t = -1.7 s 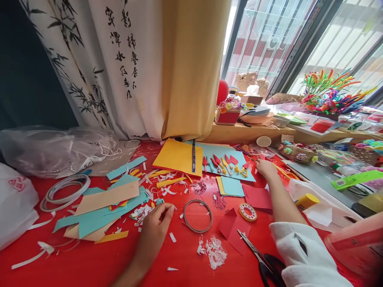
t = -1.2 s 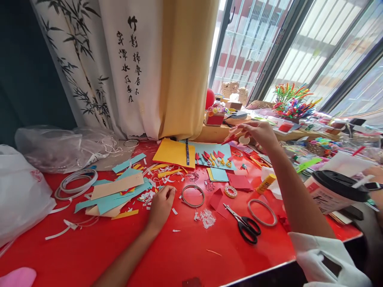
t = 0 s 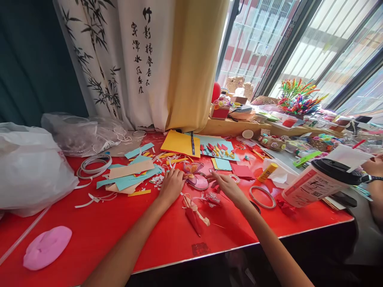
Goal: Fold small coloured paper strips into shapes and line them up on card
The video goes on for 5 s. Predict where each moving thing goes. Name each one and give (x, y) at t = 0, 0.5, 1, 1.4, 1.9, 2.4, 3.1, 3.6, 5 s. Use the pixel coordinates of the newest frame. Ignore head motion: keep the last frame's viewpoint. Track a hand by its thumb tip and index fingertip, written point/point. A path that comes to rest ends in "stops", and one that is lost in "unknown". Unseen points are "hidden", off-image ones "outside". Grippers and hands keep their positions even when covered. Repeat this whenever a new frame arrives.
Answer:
purple and orange paper butterfly: (192, 169) (187, 170) (185, 166) (184, 163) (246, 136) (226, 134) stops
left hand: (186, 180)/(185, 176) (181, 169)/(181, 167) (179, 166)/(182, 168) (179, 166)/(180, 166) (181, 168)/(182, 175) (183, 172)/(182, 178) (188, 180)/(187, 183) (189, 180)/(189, 183) (157, 189)/(159, 184)
right hand: (210, 174)/(205, 179) (197, 170)/(192, 164) (191, 169)/(191, 174) (192, 170)/(190, 168) (246, 139)/(245, 141) (220, 143)/(228, 135) (249, 149)/(253, 147) unknown

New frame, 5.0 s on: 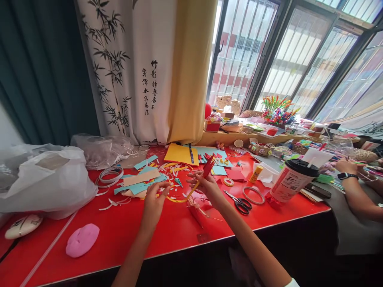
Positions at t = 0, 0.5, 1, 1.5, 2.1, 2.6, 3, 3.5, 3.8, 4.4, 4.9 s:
yellow paper strip with red pointed tip: (200, 179) (182, 165) (202, 145) (205, 147) (203, 150) (206, 151) (209, 148) (194, 155) (192, 166) (198, 161) (211, 151)
left hand: (169, 187)/(170, 184) (153, 173)/(151, 169) (186, 155)/(189, 150) (191, 163)/(189, 156) (199, 168)/(194, 152) (156, 156)/(159, 156) (164, 161)/(169, 153) (197, 166)/(197, 164) (196, 165)/(193, 164) (188, 158)/(192, 157) (197, 186)/(198, 185)
right hand: (198, 176)/(195, 176) (193, 183)/(191, 178) (201, 150)/(194, 150) (204, 154)/(198, 152) (207, 153)/(200, 156) (208, 154)/(201, 156) (210, 153)/(204, 153) (201, 160)/(195, 155) (199, 166)/(196, 166) (205, 163)/(204, 165) (221, 149)/(218, 148)

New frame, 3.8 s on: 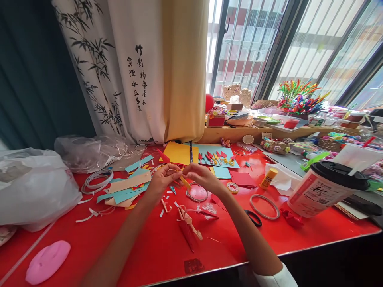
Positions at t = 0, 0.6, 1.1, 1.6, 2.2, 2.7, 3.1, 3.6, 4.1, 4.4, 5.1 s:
yellow paper strip with red pointed tip: (178, 173) (185, 167) (202, 154) (196, 153) (185, 164) (196, 153) (195, 153) (191, 150) (187, 153) (184, 153) (189, 151)
thin greyish tape roll: (197, 193) (197, 193) (198, 192) (185, 174) (184, 174) (194, 165) (190, 162) (184, 162) (180, 167) (181, 169) (183, 163)
left hand: (182, 173)/(180, 171) (171, 165)/(178, 162) (189, 195)/(191, 193) (180, 176)/(183, 176) (168, 165)/(171, 166) (152, 163)/(158, 166) unknown
right hand: (186, 173)/(184, 173) (194, 170)/(193, 172) (215, 152)/(211, 150) (184, 177)/(181, 168) (183, 175)/(182, 177) (196, 161)/(193, 168) (198, 160)/(192, 164) (192, 166)/(188, 169) (188, 169)/(183, 173) (186, 171)/(181, 174) (190, 166)/(184, 168)

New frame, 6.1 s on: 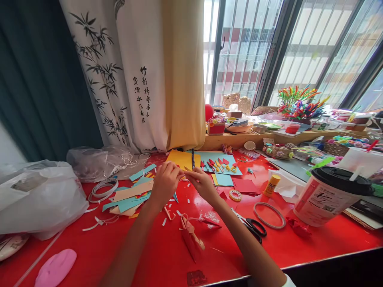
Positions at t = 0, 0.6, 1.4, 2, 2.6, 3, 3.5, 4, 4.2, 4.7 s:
yellow paper strip with red pointed tip: (183, 171) (181, 174) (182, 174) (178, 172) (182, 175) (175, 174) (184, 174) (183, 174) (187, 173) (184, 174)
thin greyish tape roll: (187, 177) (189, 184) (185, 179) (184, 178) (186, 183) (195, 180) (191, 202) (187, 198) stops
left hand: (183, 174)/(182, 174) (177, 171)/(179, 161) (182, 174)/(183, 171) (180, 173)/(183, 171) (181, 175)/(183, 177) (177, 174)/(182, 174) (177, 171)/(180, 170) (181, 176)/(185, 172) (180, 177)/(183, 172) (177, 171)/(178, 171)
right hand: (188, 175)/(181, 174) (186, 175)/(185, 179) (189, 175)/(183, 164) (187, 178)/(181, 173) (186, 175)/(183, 178) (194, 171)/(191, 173) (191, 178)/(195, 160) (193, 173)/(192, 171) (197, 168)/(194, 169) (195, 172)/(187, 163)

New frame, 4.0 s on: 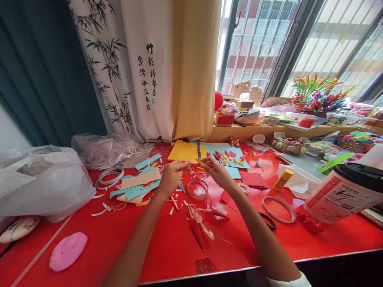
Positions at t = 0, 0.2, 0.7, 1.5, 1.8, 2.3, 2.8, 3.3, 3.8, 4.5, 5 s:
left hand: (191, 166)/(194, 163) (189, 168)/(192, 162) (187, 161)/(188, 162) (192, 166)/(197, 161) (194, 169)/(198, 161) (195, 168)/(198, 166) (198, 171)/(200, 170) (198, 170)/(196, 174) (192, 163)/(198, 162) (196, 166)/(195, 171) (194, 167)/(196, 163)
right hand: (203, 164)/(201, 162) (208, 159)/(203, 160) (206, 163)/(198, 153) (205, 166)/(196, 153) (205, 167)/(194, 157) (205, 167)/(194, 158) (205, 167)/(194, 157) (205, 168)/(195, 156) (205, 167)/(196, 157) (198, 171)/(195, 173) (202, 167)/(196, 166)

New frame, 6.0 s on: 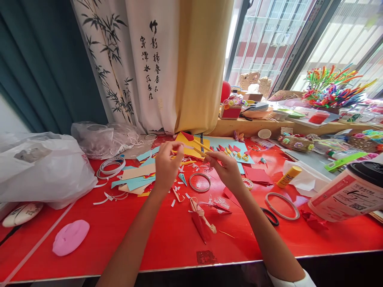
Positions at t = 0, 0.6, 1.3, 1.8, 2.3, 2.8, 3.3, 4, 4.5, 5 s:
yellow paper strip with red pointed tip: (199, 147) (195, 152) (191, 147) (198, 148) (203, 149) (206, 151) (203, 151) (206, 152) (198, 149) (191, 151)
left hand: (181, 147)/(184, 146) (204, 161)/(205, 169) (197, 154)/(201, 156) (202, 158)/(200, 148) (202, 160)/(205, 151) (206, 164)/(207, 153) (205, 161)/(207, 154) (204, 162)/(208, 156) (198, 160)/(198, 158) (198, 161)/(194, 160)
right hand: (209, 158)/(203, 157) (217, 152)/(213, 141) (213, 156)/(209, 149) (212, 156)/(209, 154) (208, 157)/(212, 136) (208, 157)/(209, 140) (209, 156)/(211, 156) (208, 158)/(208, 158) (206, 157)/(202, 151) (205, 160)/(199, 158)

